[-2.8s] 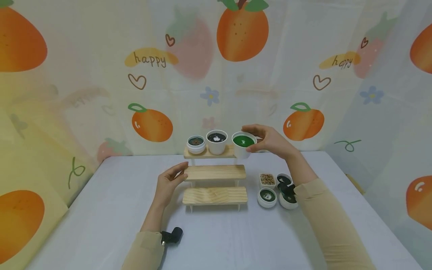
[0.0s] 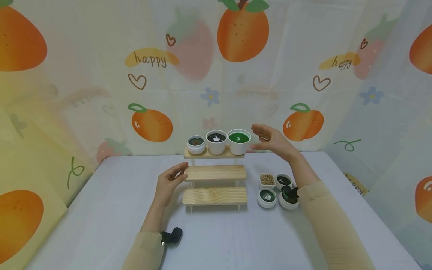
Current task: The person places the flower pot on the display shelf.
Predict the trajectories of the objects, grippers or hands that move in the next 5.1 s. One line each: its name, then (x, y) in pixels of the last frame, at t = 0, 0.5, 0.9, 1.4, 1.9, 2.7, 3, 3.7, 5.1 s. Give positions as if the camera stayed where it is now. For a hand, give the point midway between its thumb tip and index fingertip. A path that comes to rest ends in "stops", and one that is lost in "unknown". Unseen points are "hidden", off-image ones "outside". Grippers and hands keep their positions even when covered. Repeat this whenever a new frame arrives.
right hand: (247, 136) (262, 147) (278, 157) (296, 166) (304, 177) (308, 189) (308, 194) (306, 196) (308, 193)

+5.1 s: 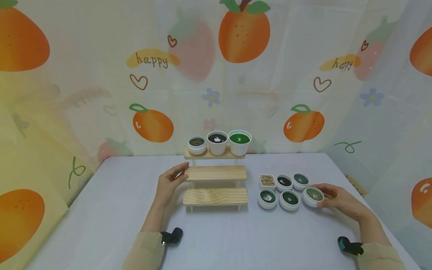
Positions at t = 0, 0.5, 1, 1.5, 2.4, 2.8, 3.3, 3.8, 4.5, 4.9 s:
round white pot with light green top: (313, 197) (316, 192) (308, 188) (287, 182) (245, 169) (225, 166) (211, 165) (201, 167) (198, 168) (197, 169)
right hand: (309, 194) (311, 189) (303, 185) (282, 181) (240, 168) (221, 165) (207, 165) (198, 165) (194, 166) (194, 167)

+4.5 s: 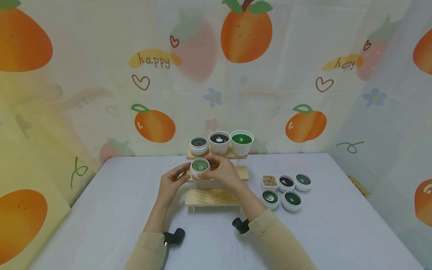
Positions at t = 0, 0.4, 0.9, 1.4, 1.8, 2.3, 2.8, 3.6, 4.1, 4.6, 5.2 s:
right hand: (196, 166) (196, 167) (196, 167) (208, 166) (227, 169) (263, 173) (288, 189) (285, 198) (285, 198) (286, 198) (287, 194)

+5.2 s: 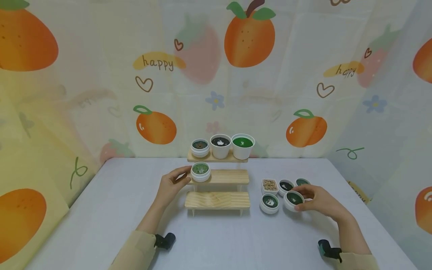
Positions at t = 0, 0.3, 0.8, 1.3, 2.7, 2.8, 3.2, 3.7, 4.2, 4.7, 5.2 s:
round white pot with dark green top: (294, 200) (292, 197) (283, 194) (276, 191) (235, 174) (233, 173) (227, 170) (223, 171) stops
right hand: (287, 198) (285, 194) (277, 191) (271, 189) (231, 172) (229, 171) (222, 168) (219, 169) (217, 169) (230, 168) (251, 173)

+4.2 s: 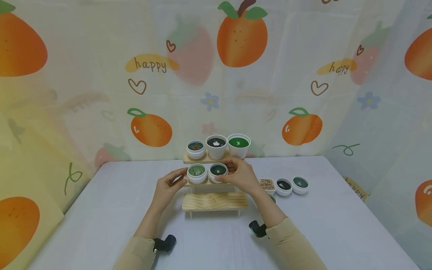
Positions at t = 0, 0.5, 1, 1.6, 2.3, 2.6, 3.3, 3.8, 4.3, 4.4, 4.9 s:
round white pot with green and white top: (273, 199) (273, 199) (273, 199) (273, 199) (273, 199) (273, 199) (265, 203) (265, 203) (265, 203) (265, 202) (264, 196)
right hand: (214, 170) (227, 168) (248, 173) (264, 187) (269, 197) (267, 199) (265, 201) (263, 201) (262, 201) (263, 201) (261, 195)

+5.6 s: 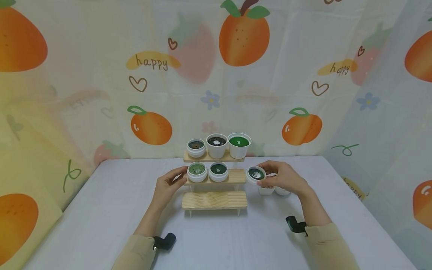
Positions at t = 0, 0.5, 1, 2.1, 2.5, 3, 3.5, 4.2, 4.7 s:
round white pot with green and white top: (256, 175) (246, 172) (242, 171) stops
right hand: (252, 176) (242, 171) (238, 169) (236, 169) (241, 169) (257, 170) (284, 166) (297, 175) (297, 179)

